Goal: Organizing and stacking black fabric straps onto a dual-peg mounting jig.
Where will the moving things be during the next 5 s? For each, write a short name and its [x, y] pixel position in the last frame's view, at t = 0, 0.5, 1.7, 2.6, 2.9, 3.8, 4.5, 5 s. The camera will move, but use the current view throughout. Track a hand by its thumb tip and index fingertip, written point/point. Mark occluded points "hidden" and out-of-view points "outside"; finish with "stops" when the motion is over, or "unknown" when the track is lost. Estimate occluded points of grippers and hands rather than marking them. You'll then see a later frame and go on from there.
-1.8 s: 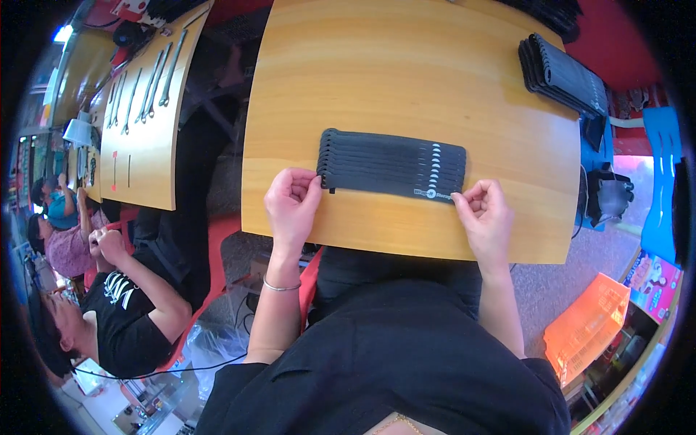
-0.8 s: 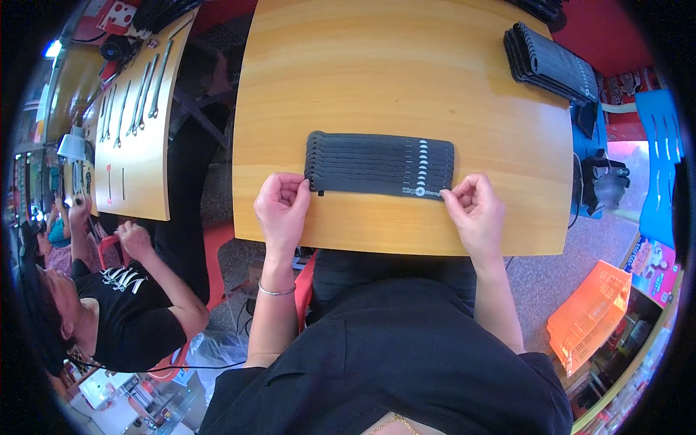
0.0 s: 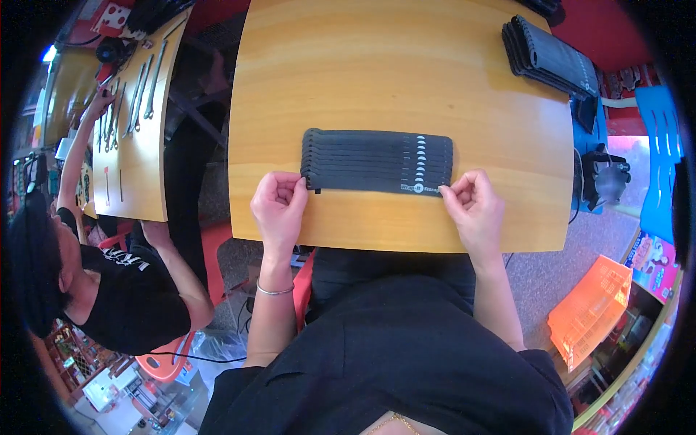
left hand: [304, 178]/[301, 178] [304, 178]/[301, 178] [303, 178]/[298, 178] [436, 236]/[431, 176] unknown
right hand: [448, 184]/[463, 187] [447, 184]/[463, 186] [448, 181]/[464, 177] [473, 178]/[477, 173] [474, 180]/[478, 174] [382, 173]/[394, 118] [363, 159]/[371, 106] [408, 160]/[420, 114]

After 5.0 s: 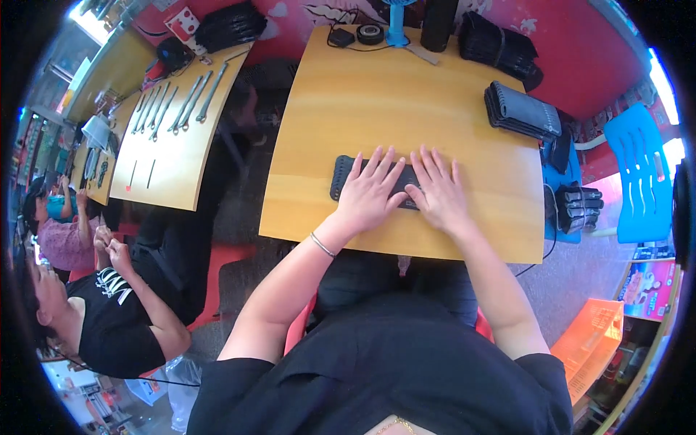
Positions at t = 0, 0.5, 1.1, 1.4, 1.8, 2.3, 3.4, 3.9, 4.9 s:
sheet of black fabric straps with white logos: [398, 183] [398, 183] [384, 182] [388, 182] [381, 188] [414, 226] [459, 214] [491, 205] [540, 109]
right hand: [412, 186]/[422, 153] [440, 177]/[448, 154] [441, 176]/[442, 165] [438, 179]/[445, 177] [418, 169]/[427, 166] [482, 211]/[485, 201] [516, 199]/[501, 200] [527, 214]/[522, 201] [568, 136]/[570, 126]

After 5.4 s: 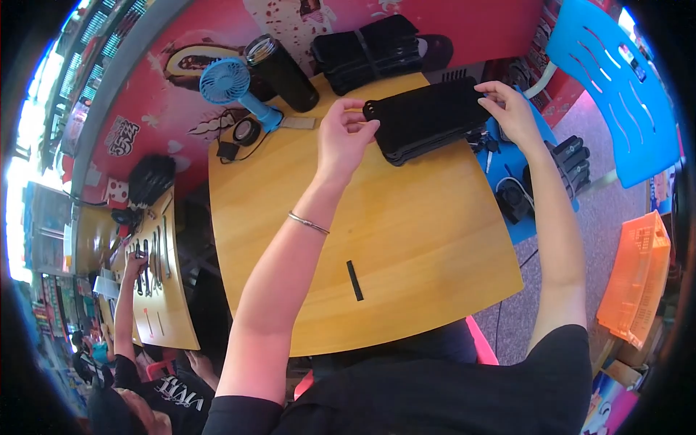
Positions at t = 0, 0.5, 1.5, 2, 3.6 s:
tied bundle of black straps: [569, 166] [569, 166] [569, 166] [569, 166] [592, 156]
left hand: [381, 119]/[368, 103] [379, 125]/[366, 108] [410, 147]/[400, 114] [406, 146]/[408, 122] [324, 339]/[306, 318]
right hand: [483, 98]/[481, 85] [479, 99]/[477, 86] [478, 101]/[475, 89] [477, 103]/[474, 91] [591, 197]/[604, 166]

